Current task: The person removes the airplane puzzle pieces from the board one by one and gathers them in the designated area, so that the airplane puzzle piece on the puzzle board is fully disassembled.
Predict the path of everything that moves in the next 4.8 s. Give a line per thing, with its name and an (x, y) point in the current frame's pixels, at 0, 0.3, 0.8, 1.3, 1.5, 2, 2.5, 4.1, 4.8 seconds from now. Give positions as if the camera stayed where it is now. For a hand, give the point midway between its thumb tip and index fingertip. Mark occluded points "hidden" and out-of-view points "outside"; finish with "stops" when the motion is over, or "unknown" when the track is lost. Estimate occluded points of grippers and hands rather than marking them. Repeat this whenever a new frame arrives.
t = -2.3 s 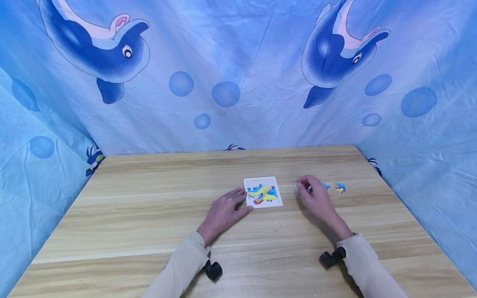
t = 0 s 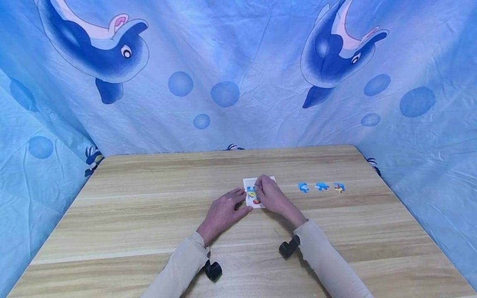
blue and yellow puzzle piece: (252, 191) (252, 192) (252, 191) (251, 191) (251, 191) (270, 193) (282, 196) (311, 205) (311, 205)
right hand: (251, 188) (251, 190) (251, 190) (250, 190) (251, 189) (268, 191) (283, 196) (312, 203) (312, 203)

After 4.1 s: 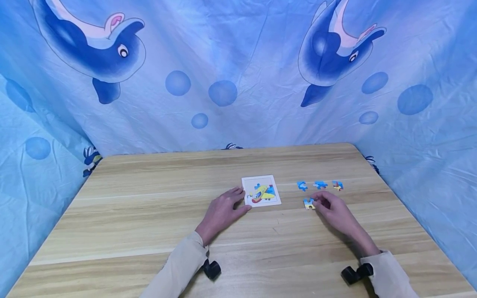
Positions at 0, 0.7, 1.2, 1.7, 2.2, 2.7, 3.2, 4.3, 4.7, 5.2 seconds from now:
right hand: (311, 202) (311, 201) (311, 198) (279, 196) (262, 192) (258, 190) (258, 190) (257, 191) (257, 189) (257, 187)

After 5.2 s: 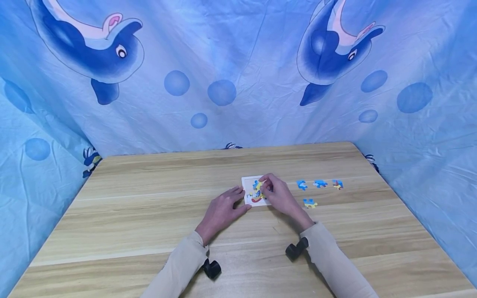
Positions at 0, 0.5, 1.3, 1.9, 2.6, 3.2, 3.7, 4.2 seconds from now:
yellow and blue puzzle piece with tabs: (258, 186) (264, 188) (293, 192) (313, 197) (329, 201) stops
right hand: (256, 186) (264, 187) (294, 191) (315, 195) (331, 199) (330, 200) (328, 196) (304, 193)

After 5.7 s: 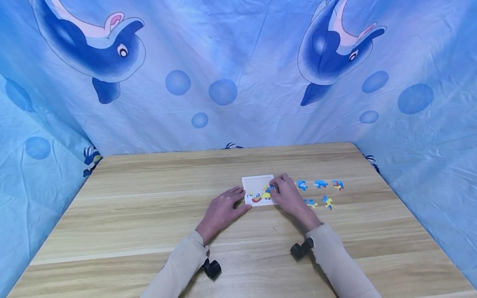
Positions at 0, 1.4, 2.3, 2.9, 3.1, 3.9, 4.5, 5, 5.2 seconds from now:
blue, yellow and red puzzle piece: (268, 190) (268, 188) (268, 188) (268, 188) (268, 187) (278, 185) (305, 190) (325, 194) (332, 196)
right hand: (266, 188) (266, 188) (268, 188) (267, 187) (266, 186) (277, 184) (305, 188) (329, 192) (335, 193)

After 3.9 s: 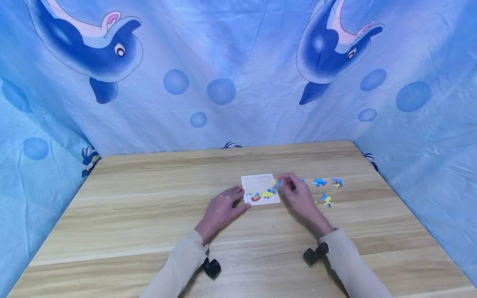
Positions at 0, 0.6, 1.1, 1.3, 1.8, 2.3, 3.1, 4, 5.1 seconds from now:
blue, yellow and red puzzle piece: (277, 184) (304, 189) (324, 192) (331, 194) (342, 200) (344, 201) stops
right hand: (276, 183) (304, 187) (328, 190) (334, 191) (346, 196) (347, 199) (347, 198) (292, 199) (249, 197)

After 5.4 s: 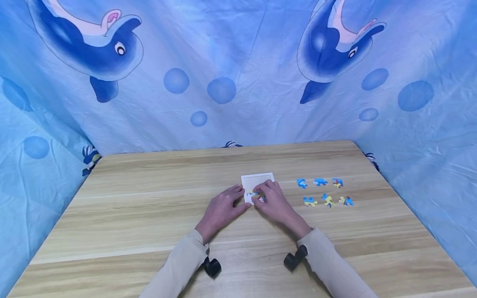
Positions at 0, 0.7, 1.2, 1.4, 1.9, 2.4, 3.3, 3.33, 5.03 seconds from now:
mostly white puzzle piece with yellow tab: (249, 197) (249, 197) (249, 197) (249, 196) (250, 196) (250, 196) (250, 196) (250, 196) (312, 215)
right hand: (249, 198) (248, 198) (249, 198) (248, 197) (248, 195) (247, 194) (248, 194) (249, 194) (312, 216)

